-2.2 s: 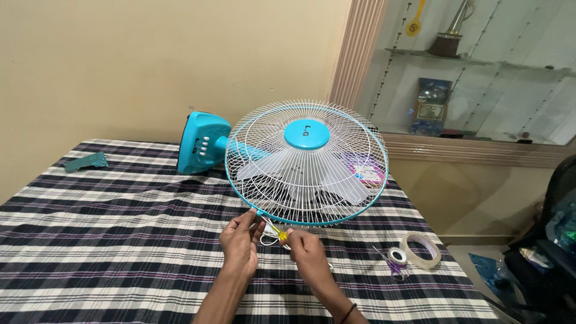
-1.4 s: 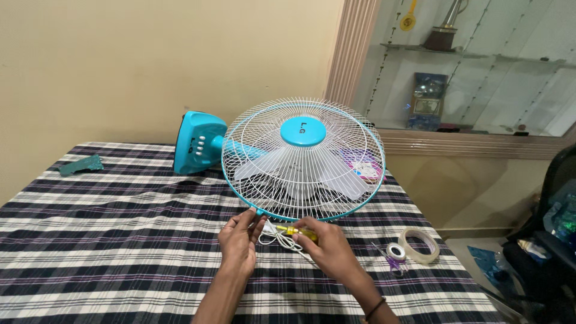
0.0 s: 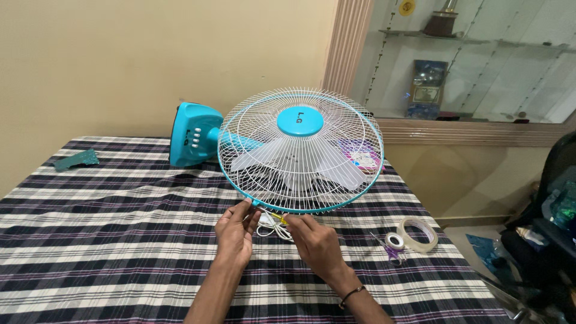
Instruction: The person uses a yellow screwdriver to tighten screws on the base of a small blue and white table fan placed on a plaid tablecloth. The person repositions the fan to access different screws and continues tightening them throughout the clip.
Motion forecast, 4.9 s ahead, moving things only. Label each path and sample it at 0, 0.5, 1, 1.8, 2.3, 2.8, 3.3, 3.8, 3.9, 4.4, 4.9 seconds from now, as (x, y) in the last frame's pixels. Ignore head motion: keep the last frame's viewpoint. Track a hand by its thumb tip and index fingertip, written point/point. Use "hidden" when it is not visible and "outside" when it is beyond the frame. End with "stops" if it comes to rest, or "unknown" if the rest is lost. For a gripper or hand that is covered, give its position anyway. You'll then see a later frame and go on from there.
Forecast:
yellow screwdriver: (283, 220) (281, 217) (279, 221) (285, 226) (285, 221) (285, 221) (284, 222) (279, 219) (278, 220) (276, 230) (275, 228)
right hand: (290, 228)/(286, 217) (288, 224)/(285, 213) (283, 225)/(280, 219) (293, 219)/(284, 231) (289, 226)/(290, 220) (289, 226)/(289, 217) (297, 230)/(283, 218) (286, 226)/(281, 214) (284, 225)/(278, 214) (285, 226)/(269, 234) (272, 233)/(279, 232)

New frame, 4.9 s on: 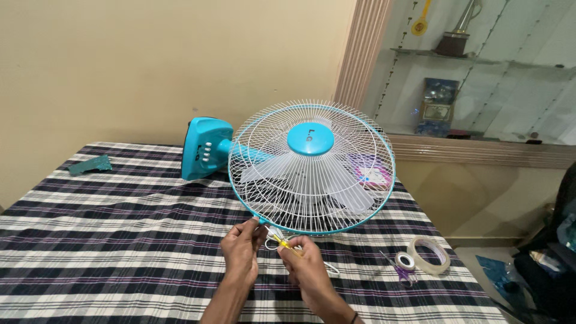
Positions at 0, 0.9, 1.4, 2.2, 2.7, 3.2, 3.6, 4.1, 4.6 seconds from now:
yellow screwdriver: (284, 244) (283, 248) (283, 250) (284, 244) (279, 248) (282, 251) (281, 248) (278, 255) (282, 250)
right hand: (281, 249)/(288, 248) (289, 243)/(281, 255) (289, 245)/(279, 257) (284, 252)/(287, 243) (282, 245)/(276, 257) (281, 254)/(286, 252) (280, 253)/(286, 250) (283, 248)/(274, 258) (281, 254)/(285, 252)

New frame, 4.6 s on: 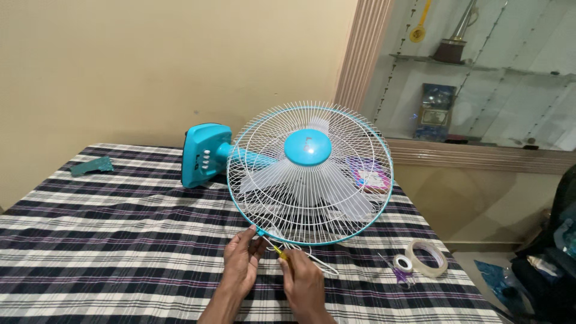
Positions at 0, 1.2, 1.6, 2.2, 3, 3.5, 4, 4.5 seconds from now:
yellow screwdriver: (282, 255) (284, 263) (290, 258) (298, 258) (331, 289) (364, 320) stops
left hand: (254, 229)/(252, 233) (254, 230)/(254, 235) (257, 230)/(255, 236) (266, 231)/(263, 237) (266, 231)/(263, 237) (266, 233)/(264, 240) (283, 243)/(282, 249) (292, 246)/(299, 249)
right hand: (280, 259)/(285, 256) (282, 256)/(277, 265) (289, 263)/(287, 263) (292, 260)/(290, 258) (327, 255)/(329, 259) (318, 258)/(317, 259) (297, 259)/(301, 249) (303, 254)/(315, 252)

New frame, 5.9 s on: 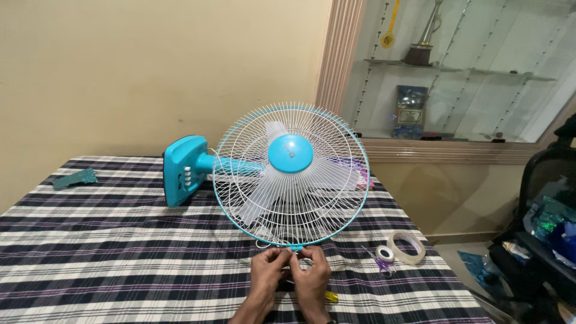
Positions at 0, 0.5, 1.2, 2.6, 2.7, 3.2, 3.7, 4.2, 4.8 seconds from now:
blue and white table fan: (277, 171) (276, 172) (278, 172) (277, 172) (277, 172) (280, 178) (277, 180) (278, 178) (281, 183)
left hand: (289, 250)/(291, 255) (289, 253)/(291, 258) (289, 260)/(292, 256) (189, 225)/(149, 218) (191, 222)/(147, 213) (193, 238)/(179, 248) (158, 221)/(161, 225) (184, 235)/(178, 229) (191, 241)/(183, 241)
right hand: (292, 255)/(302, 252) (298, 254)/(300, 254) (299, 252)/(304, 255) (317, 243)/(321, 244) (319, 244)/(323, 243) (346, 241)/(350, 241) (347, 241)/(351, 238) (350, 227)/(352, 225) (350, 235)/(353, 232)

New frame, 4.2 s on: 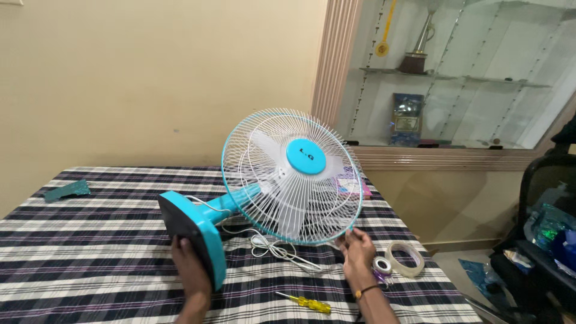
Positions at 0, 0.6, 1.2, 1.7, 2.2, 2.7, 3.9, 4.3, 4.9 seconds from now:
left hand: (183, 241)/(176, 235) (190, 247)/(182, 247) (162, 229)/(191, 234) (165, 218)/(192, 227) (165, 235)/(187, 240) (171, 244)/(196, 250) (172, 240)/(167, 232) (178, 240)/(171, 232) (177, 239)/(171, 232)
right hand: (347, 232)/(349, 230) (348, 240)/(351, 237) (344, 245)/(347, 241) (344, 243)/(344, 242) (344, 235)/(347, 232) (348, 231)/(349, 229) (342, 252)/(338, 244) (335, 250)/(338, 241) (333, 251)/(337, 242)

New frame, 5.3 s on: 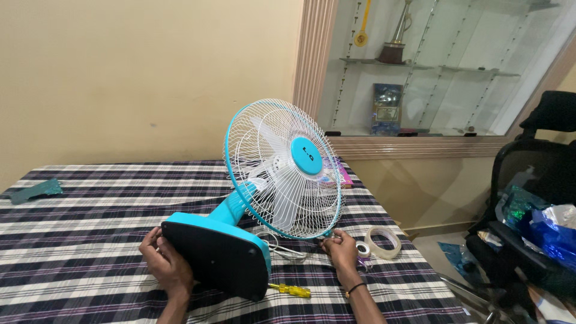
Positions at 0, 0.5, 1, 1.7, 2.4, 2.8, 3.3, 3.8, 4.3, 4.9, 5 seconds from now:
blue and white table fan: (265, 182) (262, 183) (257, 191) stops
yellow screwdriver: (285, 288) (285, 288) (282, 297) (299, 274) (295, 281) (291, 289) (295, 282) (282, 284) (288, 296) (288, 308) (287, 308)
left hand: (161, 237)/(156, 231) (196, 240)/(182, 225) (228, 276)/(220, 260) (203, 265)/(185, 249) (244, 284)/(236, 274) (290, 312)/(286, 286) (289, 298)/(287, 276) (281, 300)/(282, 278) (246, 271)/(240, 261) (249, 267)/(249, 241) (250, 267)/(248, 242)
right hand: (327, 242)/(332, 230) (320, 247)/(321, 246) (279, 299)/(285, 283) (294, 274)/(301, 270) (295, 272)/(318, 235) (297, 267)/(308, 248) (308, 262)/(303, 263) (289, 272)/(281, 274) (294, 275)/(290, 286) (286, 280)/(285, 290) (284, 282)/(284, 292)

